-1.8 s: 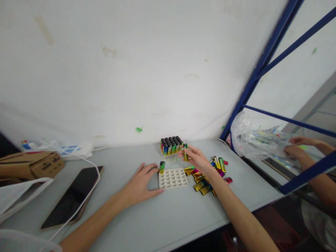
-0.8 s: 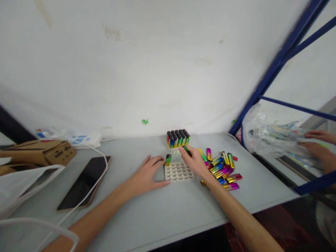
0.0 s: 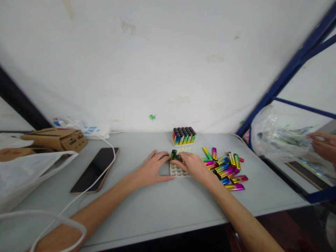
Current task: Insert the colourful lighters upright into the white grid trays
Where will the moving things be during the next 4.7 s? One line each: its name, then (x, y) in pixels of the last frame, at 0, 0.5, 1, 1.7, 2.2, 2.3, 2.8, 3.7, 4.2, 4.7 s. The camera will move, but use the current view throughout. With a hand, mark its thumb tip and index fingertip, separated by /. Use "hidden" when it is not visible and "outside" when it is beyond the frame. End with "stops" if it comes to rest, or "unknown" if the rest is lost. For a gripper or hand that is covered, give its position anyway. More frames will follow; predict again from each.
green and yellow lighter: (207, 153) (203, 150) (199, 147) (196, 147) (198, 147) (199, 148) (197, 148) (179, 161) (176, 159) (176, 159)
pink and gold lighter: (214, 153) (214, 153) (214, 153) (214, 153) (214, 153) (214, 153) (214, 153) (214, 153) (213, 147) (206, 140)
right hand: (171, 162)/(177, 164) (202, 148)/(203, 145) (196, 142)/(192, 142) (192, 145)/(192, 150) (192, 143)/(194, 152) (191, 144)/(196, 155) (190, 146)/(191, 152) (172, 165)/(178, 165) (209, 145)/(213, 141) (202, 138)/(199, 139)

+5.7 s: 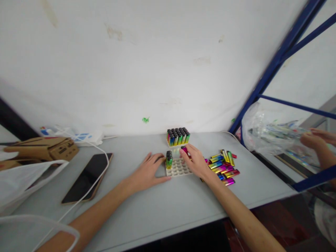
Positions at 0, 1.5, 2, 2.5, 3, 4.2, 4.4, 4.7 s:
pink and gold lighter: (185, 152) (169, 164) (169, 164) (169, 164) (169, 164) (169, 164) (169, 164) hidden
pink and gold lighter: hidden (204, 158) (199, 146) (185, 148) (187, 152) (171, 168) (167, 168) (167, 168)
green and yellow lighter: (195, 158) (195, 158) (195, 158) (195, 158) (195, 158) (195, 158) (195, 158) (192, 151)
right hand: (180, 150)/(183, 157) (198, 159)/(194, 158) (203, 146)/(198, 147) (184, 140)/(179, 144) (185, 143)/(186, 156) (173, 164)/(180, 168) (191, 153)/(193, 152) (191, 154)/(189, 151)

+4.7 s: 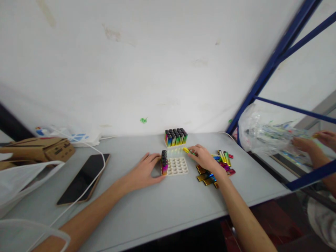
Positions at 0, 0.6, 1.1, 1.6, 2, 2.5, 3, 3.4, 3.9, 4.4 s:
green and yellow lighter: (189, 152) (187, 151) (191, 149) (184, 148) (174, 156) (172, 157) stops
silver and gold lighter: hidden (211, 154) (211, 154) (211, 154) (211, 154) (211, 154) (208, 152) (206, 151) (187, 146) (186, 155)
right hand: (188, 154)/(187, 152) (185, 145)/(184, 151) (188, 143)/(192, 155) (181, 148)/(179, 153) (172, 156)/(175, 161) (168, 159)/(172, 162) (194, 148)/(193, 147) (211, 153)/(209, 153) (191, 140)/(189, 136) (182, 146)/(179, 148)

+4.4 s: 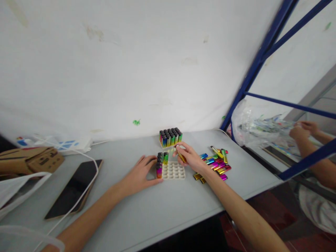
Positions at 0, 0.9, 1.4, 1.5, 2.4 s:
silver and gold lighter: (181, 155) (181, 151) (168, 161) stops
silver and gold lighter: (216, 151) (216, 151) (216, 151) (216, 151) (204, 150)
right hand: (176, 146)/(174, 148) (175, 149)/(178, 156) (166, 161)/(172, 165) (163, 163)/(169, 165) (201, 149)/(200, 149)

